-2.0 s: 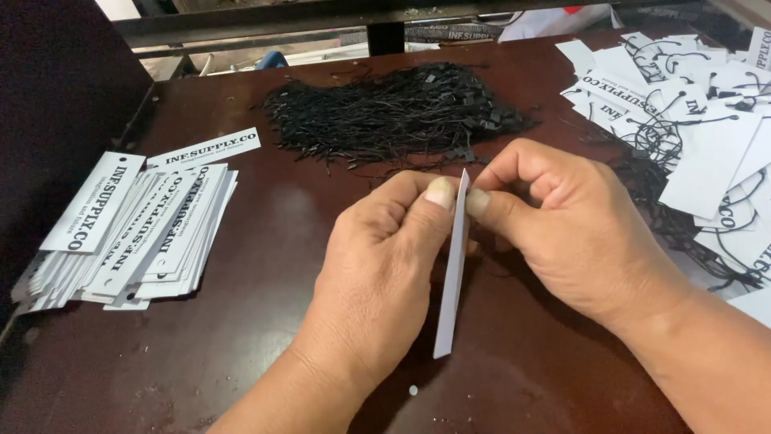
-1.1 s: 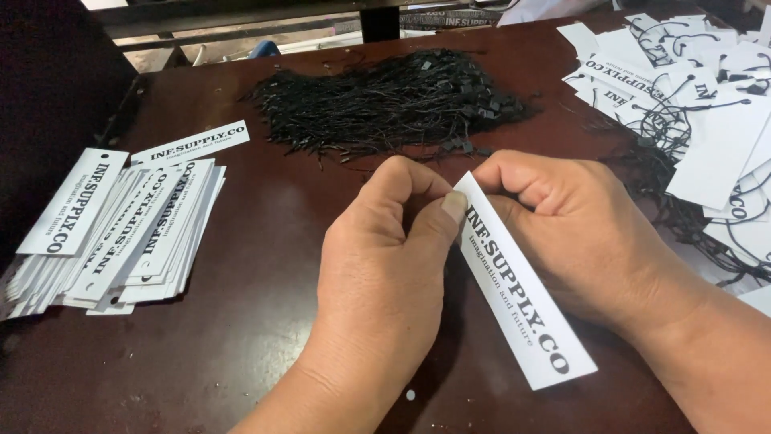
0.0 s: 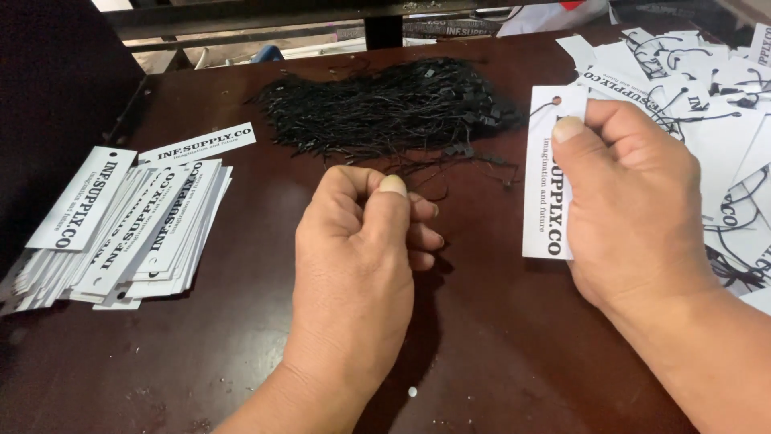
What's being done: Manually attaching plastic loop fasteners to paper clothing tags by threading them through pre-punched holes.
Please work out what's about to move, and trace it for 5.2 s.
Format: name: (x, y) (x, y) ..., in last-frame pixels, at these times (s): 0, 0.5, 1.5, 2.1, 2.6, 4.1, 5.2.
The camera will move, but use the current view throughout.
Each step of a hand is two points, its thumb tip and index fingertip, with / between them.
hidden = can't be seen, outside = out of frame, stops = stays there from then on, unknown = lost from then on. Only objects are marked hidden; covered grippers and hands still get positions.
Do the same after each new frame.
white printed paper tag: (552, 175) (558, 175) (767, 74) (742, 119) stops
black loop fastener: (540, 108) (563, 118) (765, 28) hidden hidden hidden hidden
black loop fastener: hidden hidden hidden (505, 167) (505, 167) (519, 192) (521, 194)
left hand: (390, 185)/(398, 200) (323, 160)/(351, 161) (427, 206)/(422, 221) (520, 302)/(471, 331) (498, 280)/(475, 300) (494, 263)/(471, 292) (511, 195)/(509, 164)
right hand: (564, 127)/(557, 138) (576, 138)/(584, 116) outside (586, 176)/(564, 161) (524, 191)/(511, 145) (560, 170)/(546, 178) (544, 187)/(530, 194)

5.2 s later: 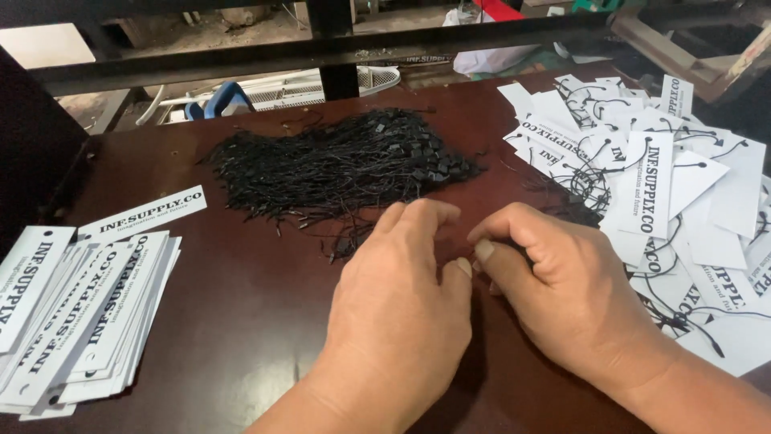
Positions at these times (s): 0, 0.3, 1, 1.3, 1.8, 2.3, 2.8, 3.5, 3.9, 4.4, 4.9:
black loop fastener: (467, 256) (470, 249) (477, 228) (466, 203) (452, 200) (457, 243) (447, 259) (400, 282) hidden hidden hidden
left hand: (455, 264)/(453, 229) (443, 271)/(466, 216) (433, 249)/(436, 248) (378, 220)/(381, 221) (336, 207)/(350, 204) (365, 221)/(375, 222) (411, 247)/(423, 237) (401, 274)/(393, 257) (388, 302)/(391, 289) (383, 310)/(392, 266) (382, 302)/(399, 270)
right hand: (488, 250)/(476, 255) (481, 259)/(466, 255) (533, 225)/(512, 211) (554, 209)/(539, 197) (578, 200)/(558, 186) (566, 208)/(543, 191) (488, 260)/(468, 238) (398, 301)/(398, 307) (394, 301)/(401, 309) (385, 314)/(390, 308) (392, 307)/(405, 322)

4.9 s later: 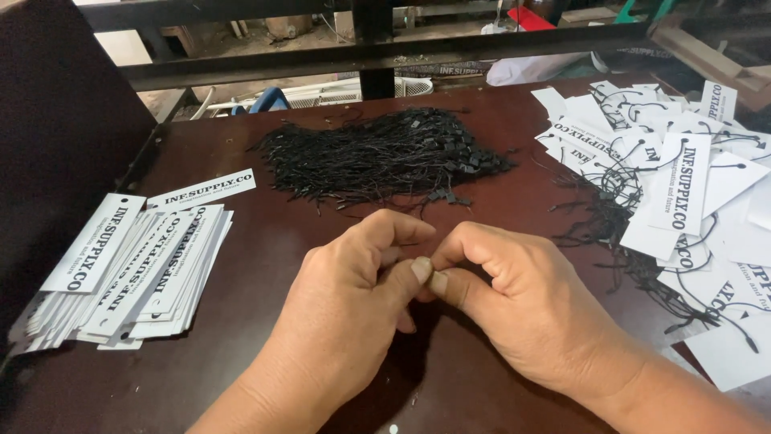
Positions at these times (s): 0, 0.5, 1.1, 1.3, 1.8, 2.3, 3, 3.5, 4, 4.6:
white printed paper tag: (94, 242) (107, 232) (117, 224) (118, 232) (134, 225) (326, 266) (441, 299) (438, 299) (447, 317) (469, 315)
left hand: (417, 269)/(433, 244) (210, 219)/(195, 210) (106, 253)/(95, 245) (103, 259)/(82, 228) (132, 230)/(135, 229) (313, 286)/(320, 237) (449, 280)/(454, 261) (449, 269)/(477, 241) (437, 243)/(462, 248) (440, 233)/(434, 249)
right hand: (425, 276)/(436, 291) (443, 266)/(451, 285) (444, 272)/(451, 289) (441, 272)/(450, 287) (441, 269)/(450, 289) (444, 265)/(451, 283) (453, 254)/(451, 265) (470, 241)/(469, 251) (456, 243)/(460, 260) (471, 235)/(447, 252)

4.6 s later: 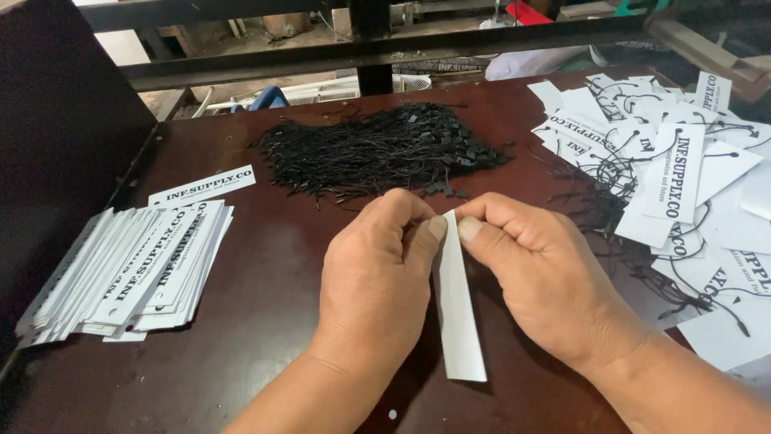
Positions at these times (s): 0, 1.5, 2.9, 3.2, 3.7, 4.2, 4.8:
black loop fastener: hidden (458, 186) (512, 152) (497, 166) (499, 159) (504, 153) (506, 153)
white printed paper tag: (458, 299) (479, 245) (502, 180) (500, 182) (493, 180) (499, 175) (499, 177)
left hand: (433, 224)/(427, 240) (309, 198)/(295, 214) (375, 237)/(382, 251) (376, 231)/(379, 235) (382, 236)/(378, 221) (378, 237)/(361, 214) (377, 233)/(366, 215)
right hand: (463, 225)/(440, 242) (490, 223)/(478, 212) (503, 220)/(501, 180) (502, 221)/(500, 181) (497, 225)/(502, 179) (500, 220)/(511, 169) (503, 220)/(505, 175)

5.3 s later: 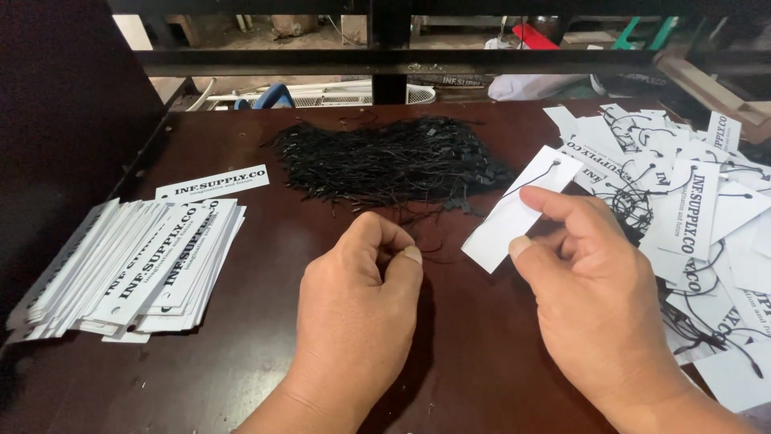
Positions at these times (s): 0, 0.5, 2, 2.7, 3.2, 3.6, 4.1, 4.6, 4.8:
white printed paper tag: (519, 209) (517, 210) hidden (688, 226) stops
left hand: (403, 255)/(409, 272) (401, 259)/(412, 273) (408, 262)/(414, 279) (363, 239)/(362, 226) (381, 263)/(397, 262) (382, 264)/(400, 264) (393, 264)/(406, 264) (460, 252)/(481, 204) (465, 237)/(474, 238)
right hand: (524, 245)/(518, 208) (525, 247)/(515, 209) (674, 209)/(668, 179) (465, 264)/(445, 231) (436, 264)/(434, 246) (445, 256)/(442, 255) (478, 233)/(463, 225) (482, 244)/(476, 233) (493, 232)/(493, 227)

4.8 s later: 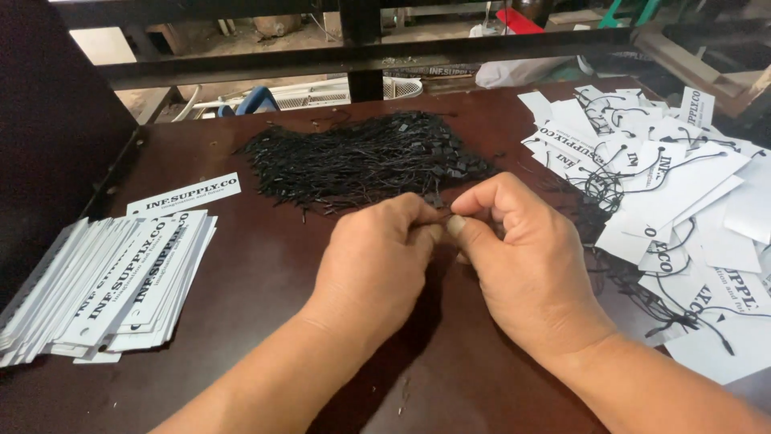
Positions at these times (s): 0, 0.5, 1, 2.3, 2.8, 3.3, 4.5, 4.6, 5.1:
black loop fastener: hidden hidden (438, 183) (398, 225) (393, 235) hidden (430, 295) stops
white printed paper tag: (117, 280) (117, 280) (117, 280) (117, 280) (117, 280) (117, 280) (144, 249) (134, 253) (88, 275)
left hand: (430, 233)/(442, 233) (433, 219)/(430, 238) (367, 190)/(370, 208) (347, 229)/(366, 220) (360, 246)/(367, 255) (406, 254)/(411, 243) (158, 264)/(130, 279) (162, 267)/(129, 278) (108, 224)/(95, 252)
right hand: (459, 225)/(458, 220) (447, 234)/(429, 213) (521, 192)/(505, 182) (453, 229)/(444, 247) (462, 228)/(446, 211) (418, 272)/(410, 264) (431, 261)/(437, 273) (438, 258)/(440, 269) (441, 259)/(444, 270)

